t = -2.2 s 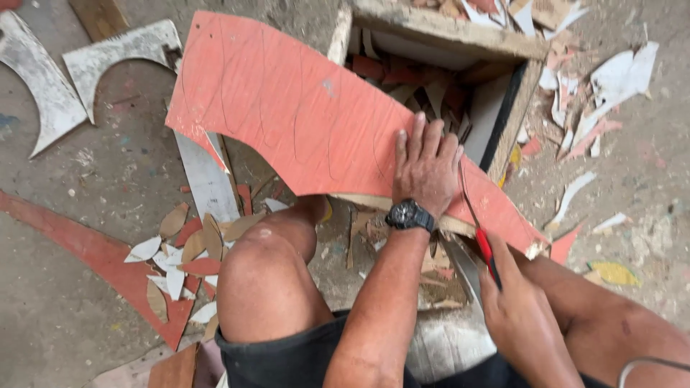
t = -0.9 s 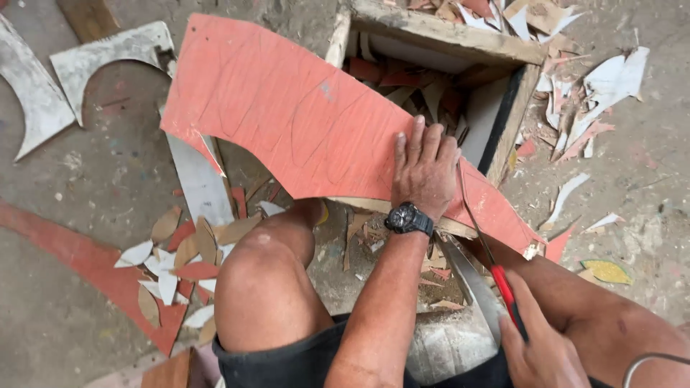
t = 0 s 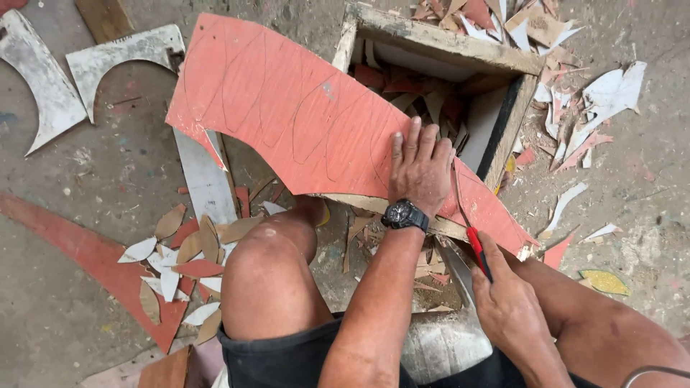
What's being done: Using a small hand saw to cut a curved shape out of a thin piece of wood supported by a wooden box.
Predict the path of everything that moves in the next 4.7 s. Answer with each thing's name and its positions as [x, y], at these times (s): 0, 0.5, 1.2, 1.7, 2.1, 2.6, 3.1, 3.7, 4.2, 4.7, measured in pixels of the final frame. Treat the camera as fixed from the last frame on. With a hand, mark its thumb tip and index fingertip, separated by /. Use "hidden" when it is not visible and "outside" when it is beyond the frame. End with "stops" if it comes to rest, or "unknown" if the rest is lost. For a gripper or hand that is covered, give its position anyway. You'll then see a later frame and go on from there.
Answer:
small hand saw with red and black handle: [470, 228] [468, 226] [462, 210] [482, 254] [466, 224] [466, 224] [464, 216] [464, 231] [466, 228] [467, 211]
large red plywood sheet with traced leaf outlines: [313, 121] [313, 113] [309, 118] [311, 121] [312, 117] [313, 138] [314, 166] [312, 170] [309, 177] [315, 247]
small pointed red plywood piece: hidden hidden hidden hidden hidden hidden hidden hidden [500, 216] [535, 214]
left hand: [450, 151]/[446, 145] [453, 150]/[448, 143] [450, 150]/[446, 146] [451, 150]/[449, 143] [451, 150]/[448, 145] [454, 159]/[447, 145] [451, 206]/[437, 152] [472, 170]/[456, 170] [471, 176]/[456, 175] [516, 168]/[502, 161]
right hand: [480, 276]/[485, 236] [475, 267]/[480, 232] [463, 246]/[469, 213] [491, 298]/[496, 260] [473, 264]/[478, 226] [471, 264]/[476, 224] [468, 268]/[472, 227] [470, 267]/[471, 225] [464, 267]/[473, 222] [455, 262]/[469, 217]

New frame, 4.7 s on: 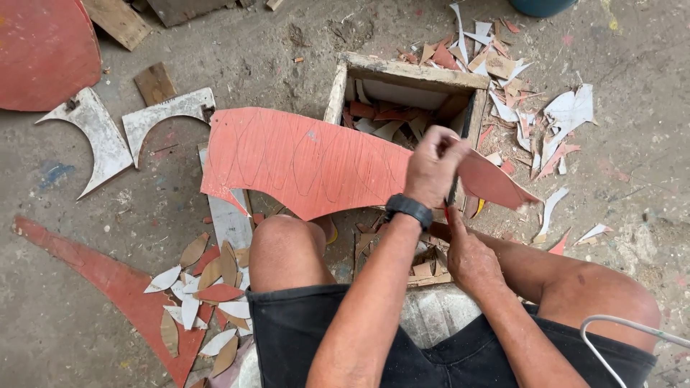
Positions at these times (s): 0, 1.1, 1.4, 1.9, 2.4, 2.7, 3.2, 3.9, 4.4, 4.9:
small hand saw with red and black handle: [450, 203] [449, 216] [445, 210] [484, 207] [479, 216] [481, 222] [508, 209] [512, 193] [513, 194] [489, 206]
small pointed red plywood piece: [491, 180] [242, 234] [285, 253] [332, 298] [391, 350] [400, 335] [436, 251] [448, 207] [463, 200] [464, 206]
left hand: [469, 145]/[460, 144] [173, 148]/[192, 153] [233, 147]/[247, 151] [337, 191]/[335, 188] [450, 245]/[429, 232] [434, 279]/[425, 266] [446, 214]/[447, 201] [444, 166]/[444, 176] [458, 171]/[454, 180] [453, 177]/[452, 180]
right hand: [445, 247]/[453, 209] [460, 251]/[455, 213] [457, 263]/[458, 221] [475, 252]/[491, 215] [481, 263]/[493, 228] [483, 267]/[490, 231] [503, 250]/[513, 221] [518, 225]/[515, 204] [516, 229]/[519, 205] [496, 246]/[502, 218]

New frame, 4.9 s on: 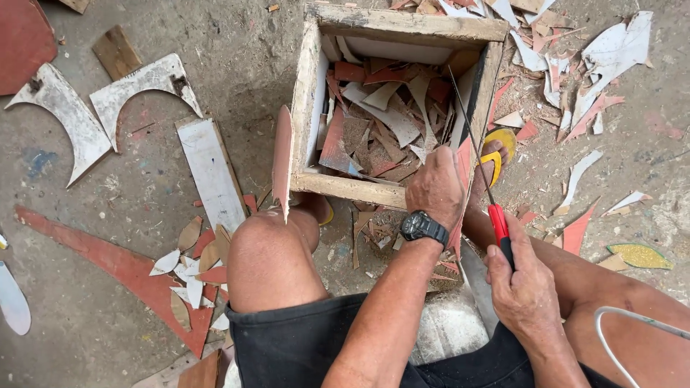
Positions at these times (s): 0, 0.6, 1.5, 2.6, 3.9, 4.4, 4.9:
small hand saw with red and black handle: [491, 199] [482, 216] [473, 234] [487, 223] [476, 192] [473, 183] [469, 176]
small pointed red plywood piece: [463, 194] [458, 195] [446, 217] [466, 188] [469, 178] [471, 174] [471, 172]
left hand: [450, 158]/[450, 161] [444, 168]/[443, 159] [442, 182]/[432, 187] [461, 158]/[449, 163] [474, 157]/[455, 164] [461, 159]/[455, 163] [470, 161]/[456, 163]
right hand: [495, 250]/[507, 213] [488, 268]/[497, 225] [479, 280]/[486, 237] [492, 277]/[504, 234] [476, 230]/[482, 192] [474, 222]/[482, 186] [473, 213]/[480, 176]

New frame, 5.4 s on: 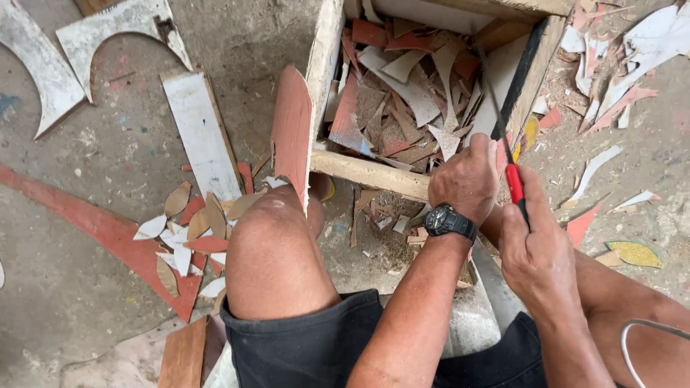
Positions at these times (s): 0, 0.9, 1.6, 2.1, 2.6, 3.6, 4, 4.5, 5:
small hand saw with red and black handle: [510, 164] [520, 235] [513, 214] [499, 182] [503, 186] [504, 181] [517, 229] [515, 226] [504, 183]
small pointed red plywood piece: [498, 167] [494, 173] [496, 171] [491, 178] stops
right hand: [513, 209]/[525, 167] [525, 297]/[542, 252] [512, 267]/[524, 222] [500, 222]/[509, 181] [503, 230]/[514, 191] [505, 224]/[514, 182] [521, 276]/[530, 235] [520, 277]/[529, 231] [510, 222]/[514, 182]

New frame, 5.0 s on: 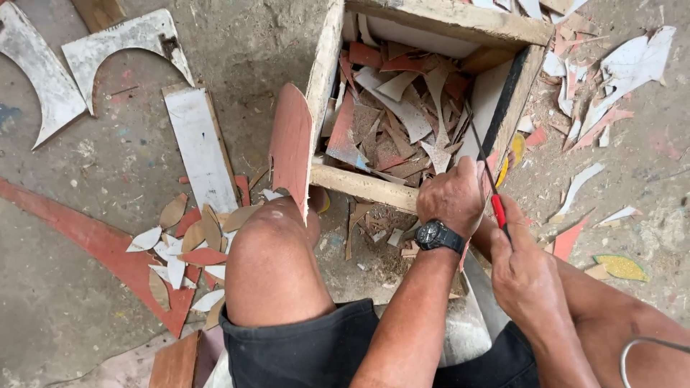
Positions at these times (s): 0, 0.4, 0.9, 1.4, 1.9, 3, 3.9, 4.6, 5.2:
small hand saw with red and black handle: [494, 192] [488, 179] [507, 250] [500, 209] [490, 181] [518, 257] [509, 240] [509, 230] [491, 188]
left hand: [471, 167]/[466, 175] [487, 164]/[467, 172] [476, 163]/[467, 172] [467, 170]/[465, 174] [474, 167]/[465, 173] [473, 162]/[466, 169] [473, 159]/[465, 170] [470, 159]/[464, 172] [481, 160]/[466, 171]
right hand: [500, 229]/[504, 191] [492, 216]/[501, 180] [517, 296]/[525, 254] [504, 251]/[508, 211] [492, 219]/[500, 185] [528, 309]/[537, 266] [514, 281]/[519, 244] [513, 277]/[515, 238] [490, 220]/[499, 184]

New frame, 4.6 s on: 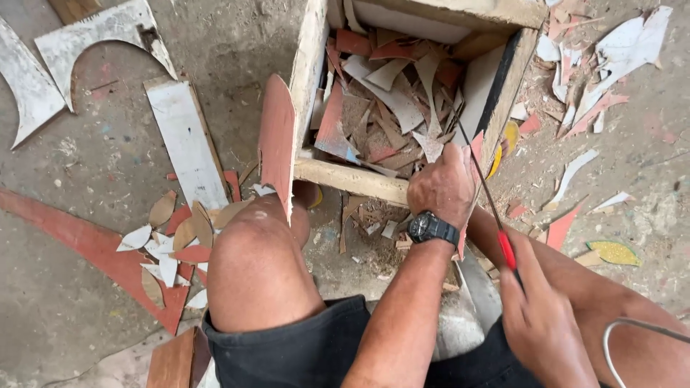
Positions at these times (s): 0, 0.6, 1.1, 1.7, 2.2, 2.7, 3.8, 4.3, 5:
small hand saw with red and black handle: [500, 226] [482, 183] [481, 180] [496, 221] [491, 207] [507, 258] [505, 252] [479, 188] [503, 236]
right hand: [504, 274]/[507, 233] [482, 216]/[491, 179] [484, 212]/[492, 177] [500, 274]/[510, 230] [495, 250]/[498, 211] [513, 310]/[525, 265] [507, 300]/[516, 254] [485, 223]/[489, 185] [509, 281]/[513, 240]

